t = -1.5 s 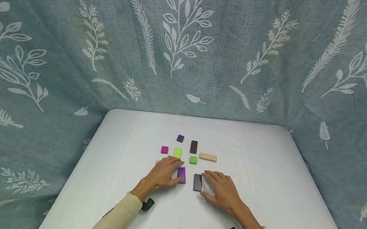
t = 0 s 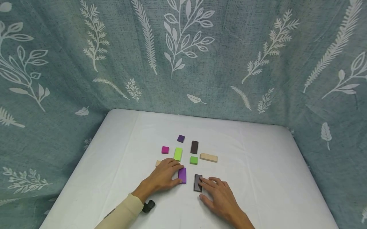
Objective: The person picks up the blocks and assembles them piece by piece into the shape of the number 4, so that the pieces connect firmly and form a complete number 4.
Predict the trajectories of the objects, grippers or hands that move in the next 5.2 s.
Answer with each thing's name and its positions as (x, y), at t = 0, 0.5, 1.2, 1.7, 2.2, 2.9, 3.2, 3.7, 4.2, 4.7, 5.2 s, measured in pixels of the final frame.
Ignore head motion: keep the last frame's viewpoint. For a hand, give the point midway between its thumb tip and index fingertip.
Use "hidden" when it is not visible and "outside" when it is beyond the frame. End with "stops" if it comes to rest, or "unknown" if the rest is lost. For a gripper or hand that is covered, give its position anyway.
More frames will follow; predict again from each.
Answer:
purple rectangular block: (182, 176) (184, 173) (187, 172) (189, 173) stops
dark brown rectangular block: (198, 183) (197, 185) (194, 189) (189, 189) stops
left hand: (187, 171) (189, 169) (193, 168) stops
right hand: (203, 186) (202, 187) (199, 190) (195, 192) (194, 191) (194, 192) (194, 192) (194, 192) (194, 191) (201, 177) (203, 168)

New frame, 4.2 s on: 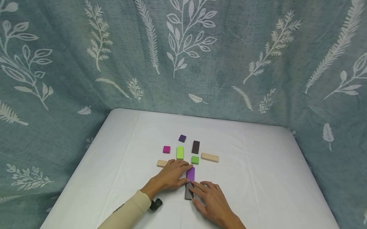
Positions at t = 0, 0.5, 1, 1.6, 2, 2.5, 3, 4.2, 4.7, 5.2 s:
left hand: (195, 170) (196, 174) (197, 178) stops
right hand: (195, 190) (203, 176) (204, 168) (203, 161) (202, 159) (201, 156) (200, 155) (196, 161) stops

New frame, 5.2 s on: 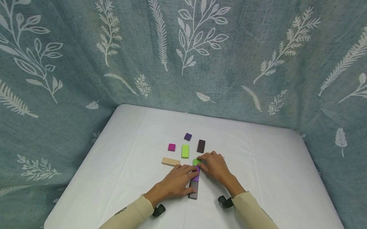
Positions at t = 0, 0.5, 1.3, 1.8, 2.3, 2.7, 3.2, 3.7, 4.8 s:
long natural wooden block: (214, 156) (214, 156) (214, 156) (215, 158) (214, 160) (212, 164) stops
right hand: (201, 160) (208, 156) (220, 156) (221, 157) (219, 159) (217, 162) (215, 164) stops

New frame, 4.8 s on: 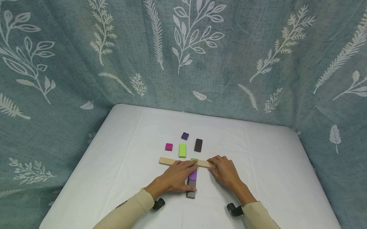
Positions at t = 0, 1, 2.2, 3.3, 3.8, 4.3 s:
right hand: (212, 163) (211, 161) (212, 150) (208, 145) stops

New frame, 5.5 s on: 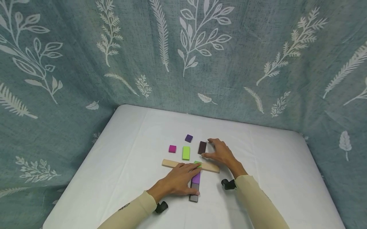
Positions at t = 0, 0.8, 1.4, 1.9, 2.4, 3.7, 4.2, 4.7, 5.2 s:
dark brown rectangular block: (202, 148) (202, 148) (202, 148) (202, 149) (202, 151) (200, 154) stops
right hand: (209, 146) (206, 145) (205, 145) (205, 146) (205, 149) (203, 151) stops

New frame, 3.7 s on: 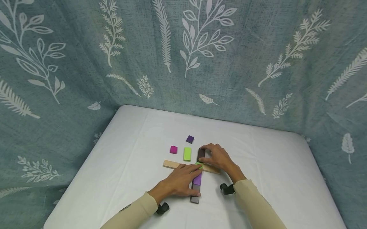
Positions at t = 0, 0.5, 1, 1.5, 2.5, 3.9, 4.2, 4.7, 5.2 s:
right hand: (204, 152) (204, 152) (204, 153) (204, 153) (208, 154) (204, 169) stops

